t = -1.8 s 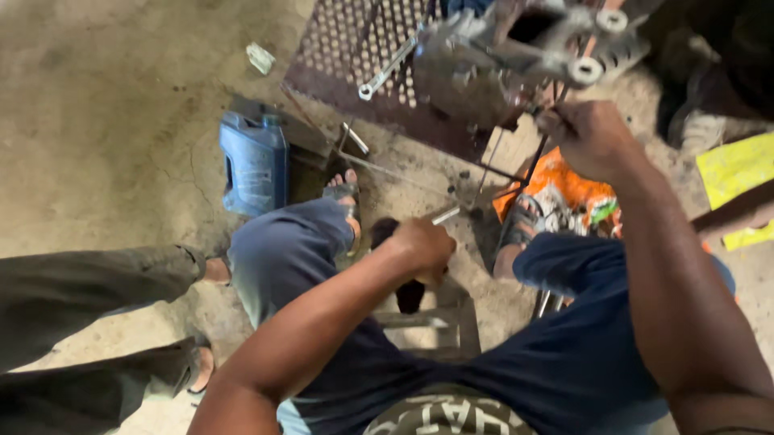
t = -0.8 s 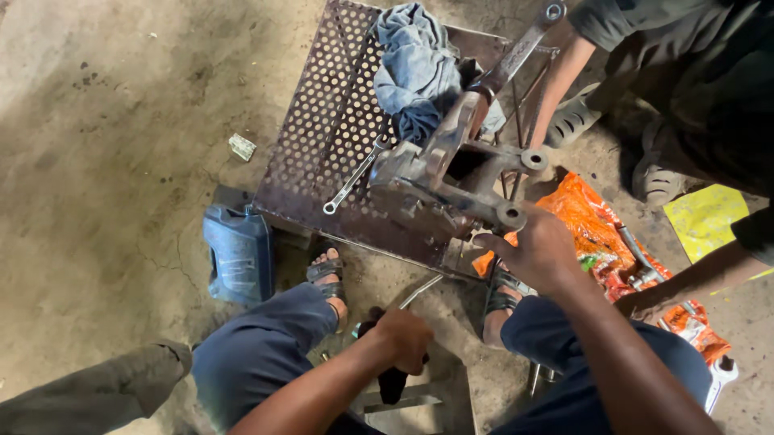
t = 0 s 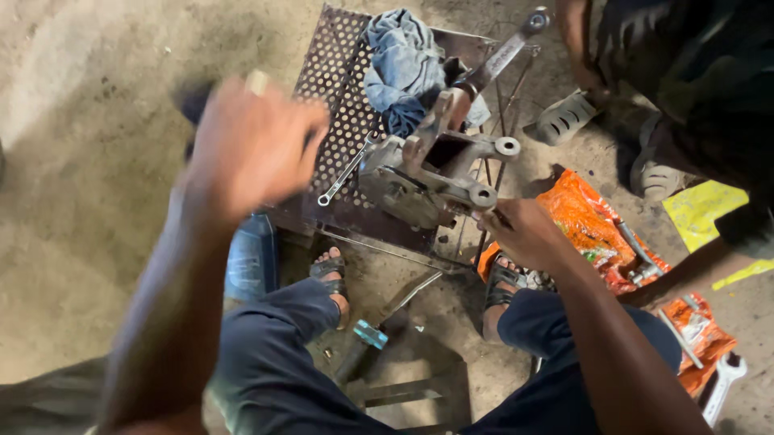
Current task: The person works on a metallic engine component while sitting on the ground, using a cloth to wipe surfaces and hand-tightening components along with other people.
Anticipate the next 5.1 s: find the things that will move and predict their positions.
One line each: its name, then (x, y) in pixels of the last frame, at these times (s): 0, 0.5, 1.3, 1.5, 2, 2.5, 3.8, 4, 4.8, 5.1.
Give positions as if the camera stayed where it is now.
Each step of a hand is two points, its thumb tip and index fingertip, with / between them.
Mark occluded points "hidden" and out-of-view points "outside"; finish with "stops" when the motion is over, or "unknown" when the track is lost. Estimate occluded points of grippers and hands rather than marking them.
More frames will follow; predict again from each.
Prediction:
cast metal engine component with shaft and arm: (429, 163) (426, 155) (390, 178) (390, 184) (390, 182) (397, 174) (393, 182) stops
black cloth: (197, 106) (390, 123) (328, 213) (331, 219) (336, 215) hidden hidden hidden hidden hidden
left hand: (319, 144)/(306, 139) (447, 96)/(423, 88) (362, 115)/(343, 126) (364, 120)/(349, 131) (384, 121)/(361, 130) stops
right hand: (480, 218)/(480, 215) (464, 214)/(460, 224) (443, 200)/(437, 189) (454, 190)/(454, 207) (440, 191)/(442, 207) (450, 216)/(449, 202) (440, 206)/(437, 209) (442, 195)/(446, 224) (443, 199)/(442, 201) (449, 209)/(448, 198)

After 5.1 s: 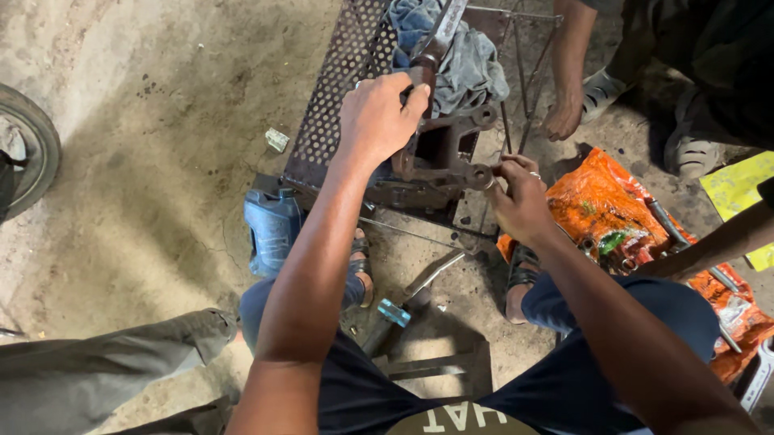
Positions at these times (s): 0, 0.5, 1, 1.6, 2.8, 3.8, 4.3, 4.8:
right hand: (489, 184)/(488, 174) (481, 179)/(480, 182) (481, 172)/(479, 182) (485, 190)/(484, 183) (477, 175)/(475, 179) (485, 188)/(488, 184) (492, 196)/(489, 191) (487, 192)/(484, 163)

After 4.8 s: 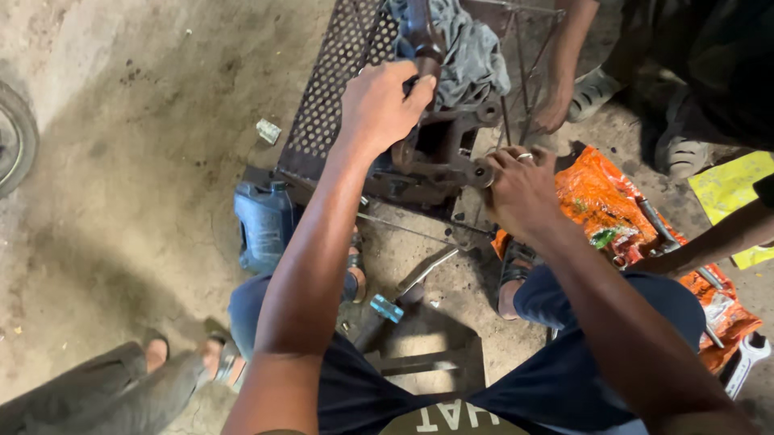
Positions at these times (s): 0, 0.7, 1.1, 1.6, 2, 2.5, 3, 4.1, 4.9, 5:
right hand: (483, 190)/(480, 161) (500, 189)/(496, 182) (481, 192)/(487, 170) (478, 193)/(492, 173) (487, 185)/(491, 163) (480, 181)/(495, 167) (484, 189)/(488, 182) (486, 195)/(497, 187) (482, 172)/(474, 172) (480, 162)/(475, 161)

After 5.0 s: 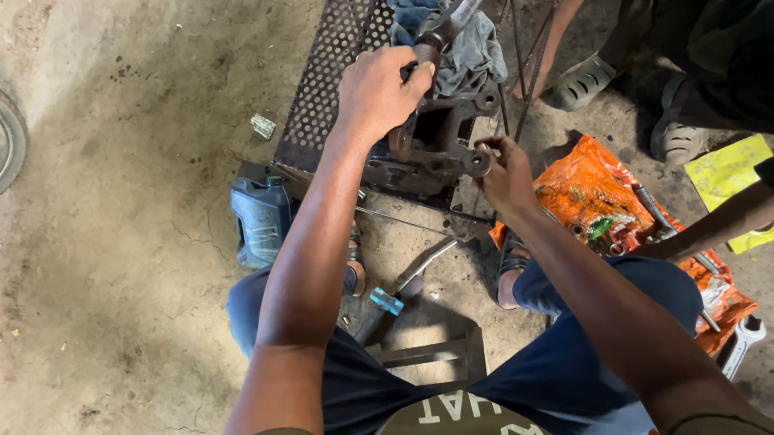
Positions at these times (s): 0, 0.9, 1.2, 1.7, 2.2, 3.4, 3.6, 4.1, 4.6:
right hand: (476, 149)/(471, 148) (485, 168)/(484, 171) (481, 158)/(479, 153) (479, 161)/(474, 165) (476, 164)/(477, 158) (481, 159)/(476, 159) (484, 160)/(479, 164) (484, 152)/(479, 169) (483, 157)/(474, 156)

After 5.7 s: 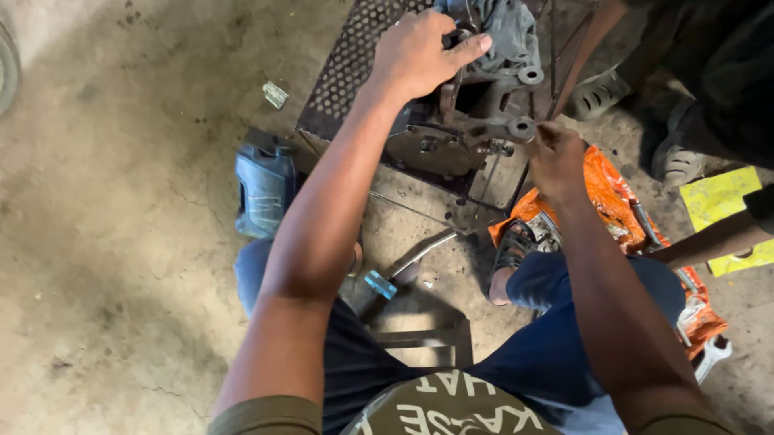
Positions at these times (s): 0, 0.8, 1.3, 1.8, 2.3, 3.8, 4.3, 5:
cast metal engine component with shaft and arm: (466, 109) (465, 129) (465, 129) (465, 129) (465, 129) (478, 143) (479, 109) (486, 96)
black cloth: hidden (463, 302) (470, 329) (459, 327) (407, 298) (461, 33) (454, 39) (430, 59)
left hand: (484, 48)/(444, 46) (464, 290)/(452, 245) (469, 353)/(466, 281) (454, 288)/(459, 255) (414, 276)/(416, 251) outside unknown
right hand: (526, 131)/(523, 133) (491, 285)/(467, 291) (487, 282)/(463, 265) (482, 307)/(446, 287) (440, 347)/(431, 312) (576, 73)/(562, 72) (557, 63)/(539, 61) (501, 151)/(501, 143)

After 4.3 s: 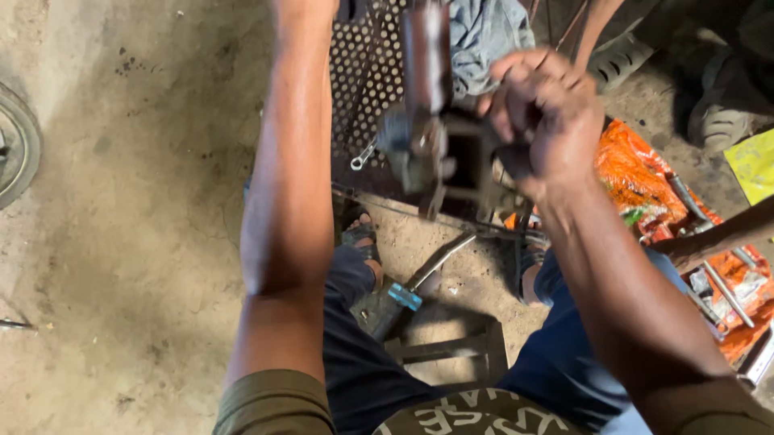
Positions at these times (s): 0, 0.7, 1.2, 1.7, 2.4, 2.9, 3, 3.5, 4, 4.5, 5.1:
cast metal engine component with shaft and arm: (441, 139) (442, 131) (423, 149) (416, 150) stops
black cloth: (418, 49) (364, 115) (314, 128) (271, 140) (445, 151) (519, 109) (520, 100) (448, 144) (504, 100) (491, 87) (531, 103)
right hand: (521, 73)/(502, 73) (482, 168)/(480, 160) (380, 238)/(364, 218) (418, 219)/(422, 201) (453, 138)/(470, 87) (510, 99)/(522, 73) (491, 115)/(511, 86) (401, 142)/(456, 87) (497, 77)/(537, 56) (491, 73)/(549, 50) (522, 106)/(538, 90)

